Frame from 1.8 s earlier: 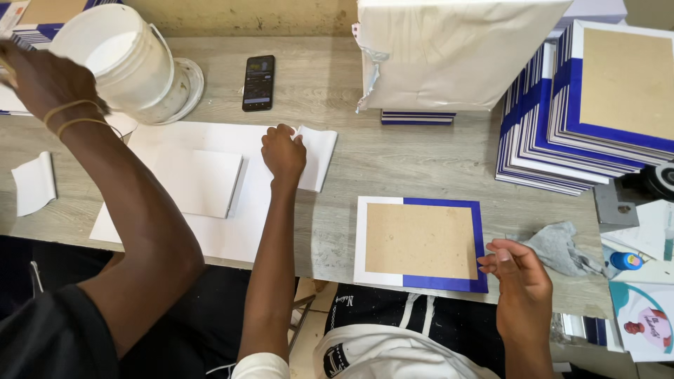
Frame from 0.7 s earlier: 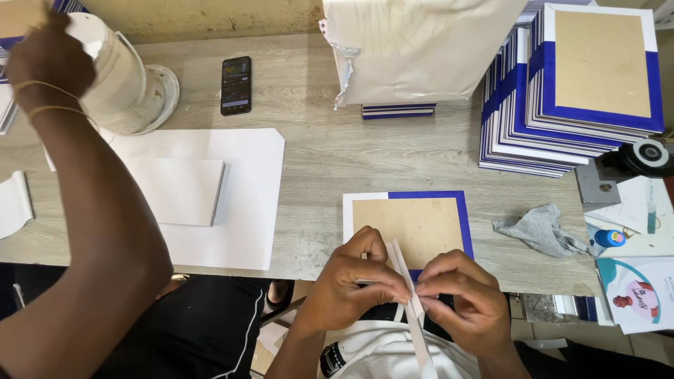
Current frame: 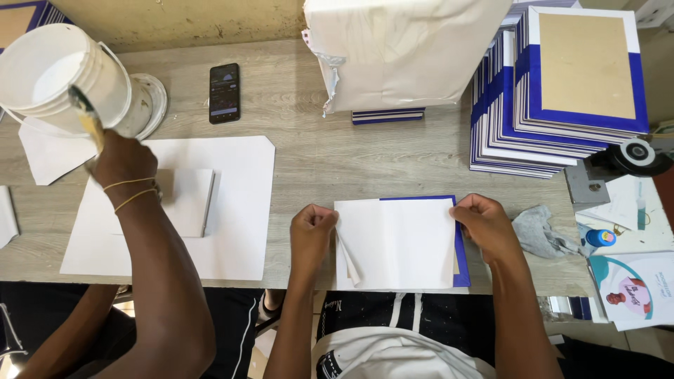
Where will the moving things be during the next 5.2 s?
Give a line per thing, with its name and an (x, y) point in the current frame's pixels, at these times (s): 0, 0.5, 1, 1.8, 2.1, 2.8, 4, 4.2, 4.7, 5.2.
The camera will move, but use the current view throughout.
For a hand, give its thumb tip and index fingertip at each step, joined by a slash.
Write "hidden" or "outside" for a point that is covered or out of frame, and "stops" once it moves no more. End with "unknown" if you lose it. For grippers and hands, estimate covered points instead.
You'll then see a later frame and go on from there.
white paper sheet: (395, 243) (393, 244) (398, 246) (416, 272) (419, 278) (411, 282) (403, 238) (427, 221) (415, 220) (400, 230)
blue and white cover board: (402, 241) (401, 242) (404, 240) (420, 267) (423, 272) (416, 278) (405, 237) (427, 220) (416, 220) (402, 231)
left hand: (338, 218)/(338, 221) (354, 219)/(330, 204) (348, 224)/(333, 201) (351, 249)/(342, 228) (344, 252)/(348, 241) (324, 248)/(330, 241) (335, 233)/(334, 218) (350, 249)/(354, 260) (344, 254)/(344, 223) (342, 254)/(331, 237)
right hand: (455, 213)/(454, 216) (451, 216)/(455, 205) (461, 218)/(473, 203) (506, 231)/(502, 257) (512, 232)/(505, 254) (498, 241)/(499, 266) (476, 258)/(462, 272) (502, 246)/(492, 268) (485, 254)/(468, 261) (524, 237)/(540, 217)

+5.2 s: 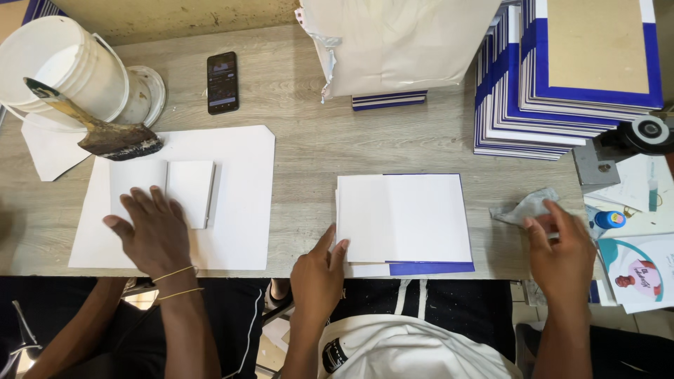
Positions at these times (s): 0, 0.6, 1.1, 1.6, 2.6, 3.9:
grey cloth rag: (528, 210) (464, 197) (462, 260) (397, 189) (307, 199) (407, 184)
left hand: (344, 243)/(333, 226) (460, 279)/(427, 214) (459, 281)/(425, 214) (435, 262)/(441, 239) (440, 266)/(436, 254) (376, 251)/(371, 205)
right hand: (529, 221)/(546, 201) (458, 214)/(475, 220) (460, 287)/(472, 287) (420, 205)/(407, 193) (339, 199)/(337, 198) (425, 197)/(424, 188)

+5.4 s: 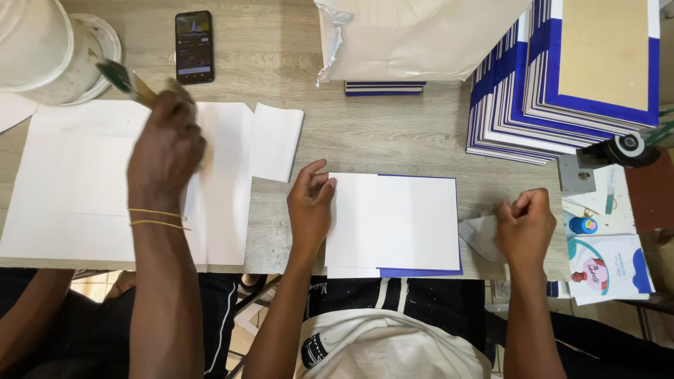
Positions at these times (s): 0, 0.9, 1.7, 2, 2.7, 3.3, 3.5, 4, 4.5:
white paper sheet: (393, 222) (388, 132) (388, 137) stops
blue and white cover board: (394, 222) (388, 133) stops
grey cloth rag: (483, 235) hidden (549, 269) stops
white paper sheet: (276, 142) (281, 143) (354, 261) (386, 311) (393, 234) (396, 237) (398, 237) (397, 250) (416, 268)
blue and white cover board: hidden (396, 232) (396, 232) (396, 232) (396, 232) (400, 234) (401, 235) (402, 245) (420, 264)
left hand: (332, 181)/(327, 163) (252, 114)/(245, 110) (344, 238)/(347, 231) (381, 298)/(382, 291) (333, 202)/(310, 187) (349, 211)/(321, 188) (355, 214)/(320, 189) (330, 223)/(324, 204) (344, 241)/(348, 229)
right hand: (504, 204)/(517, 210) (440, 117)/(442, 110) (393, 232)/(387, 217) (399, 294)/(396, 292) (450, 203)/(459, 194) (449, 213)/(464, 189) (452, 218)/(470, 192) (475, 218)/(471, 211) (500, 224)/(502, 247)

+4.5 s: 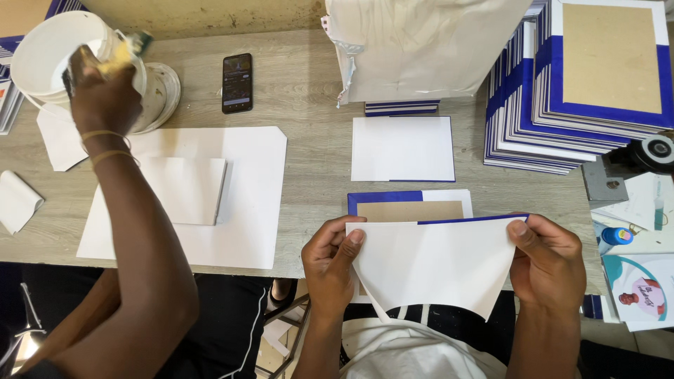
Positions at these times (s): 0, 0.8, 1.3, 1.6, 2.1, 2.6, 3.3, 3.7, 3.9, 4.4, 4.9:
grey cloth rag: (528, 236) (528, 236) (528, 236) (528, 236) (528, 236) (529, 234) (529, 234) (449, 170) (452, 244) (348, 205) (327, 174)
white paper sheet: (430, 263) (429, 276) (426, 270) (433, 269) (411, 222) (438, 209) (406, 219) (402, 220) stops
blue and white cover board: (433, 259) (432, 272) (429, 268) (435, 266) (413, 221) (439, 209) (406, 220) stops
left hand: (358, 232)/(363, 223) (344, 234)/(352, 225) (344, 233)/(352, 228) (349, 231)/(357, 228) (342, 216)/(343, 206) (365, 249)/(362, 275) (406, 249)/(382, 210) (464, 267)/(420, 213) (465, 288)/(420, 217) (446, 285)/(446, 261) (447, 291)/(445, 254)
right hand: (512, 222)/(516, 244) (527, 239)/(512, 233) (523, 233)/(505, 232) (530, 225)/(511, 243) (491, 255)/(474, 277) (516, 242)/(498, 265) (523, 257)/(545, 269) (453, 187)/(472, 208) (461, 271)/(489, 293) (358, 217)/(388, 235) (338, 182)/(362, 199)

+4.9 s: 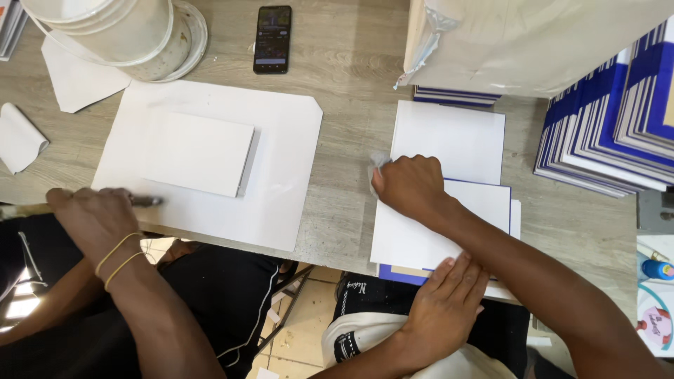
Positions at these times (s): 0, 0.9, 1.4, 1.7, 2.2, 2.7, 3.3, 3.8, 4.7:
grey cloth rag: (378, 165) (430, 231) (414, 286) (498, 196) (434, 179) (479, 174) (567, 246) (647, 260) (647, 260)
white paper sheet: (440, 226) (432, 243) (442, 238) (436, 241) (429, 242) (437, 242) (441, 240) (452, 238) hidden
blue and white cover board: (441, 226) (435, 243) (440, 237) (432, 241) (426, 241) (436, 242) (437, 240) (446, 237) (451, 138)
left hand: (481, 304)/(487, 267) (481, 310)/(498, 305) (393, 227)/(368, 206) (393, 229)/(370, 205) (392, 230)/(378, 210) (389, 230)/(383, 218) (384, 229)/(381, 223) (380, 226)/(383, 232) (376, 146)/(378, 131)
right hand: (377, 170)/(400, 193) (435, 235)/(459, 263) (406, 297)/(426, 304) (487, 205)/(502, 239) (423, 178)/(441, 206) (459, 175)/(476, 201) (582, 249)/(586, 256) (538, 231)/(556, 200) (508, 158)/(507, 145)

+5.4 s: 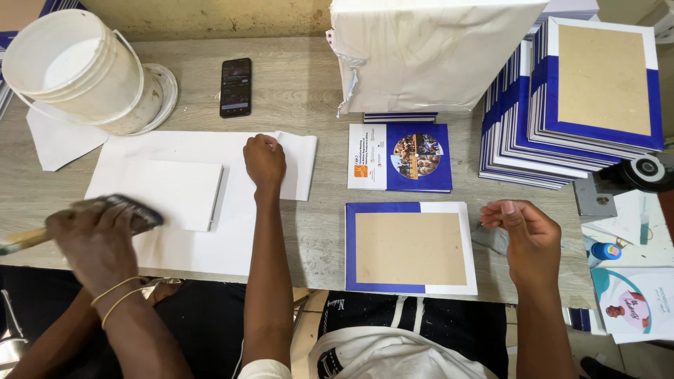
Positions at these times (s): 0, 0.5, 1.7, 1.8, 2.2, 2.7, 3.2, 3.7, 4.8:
white paper sheet: (297, 165) (396, 251) (417, 253) (417, 254) (417, 256) (433, 284) (444, 299) (447, 304) (449, 315)
blue and white cover board: (410, 247) (410, 247) (410, 247) (414, 248) (412, 247) (424, 274) (434, 290) (439, 297) (439, 308)
left hand: (268, 148)/(275, 147) (360, 228)/(371, 223) (358, 231)/(348, 211) (364, 232)/(348, 209) (364, 234)/(346, 210) (351, 244)/(352, 237) (356, 262)/(356, 253) (359, 268)/(364, 268) (357, 276)/(353, 259)
right hand: (506, 203)/(489, 210) (436, 234)/(440, 223) (468, 226)/(471, 219) (468, 227)/(471, 216) (476, 232)/(484, 215) (511, 242)/(504, 250) (533, 256)/(525, 268) (535, 254)/(530, 267) (539, 276)/(537, 290)

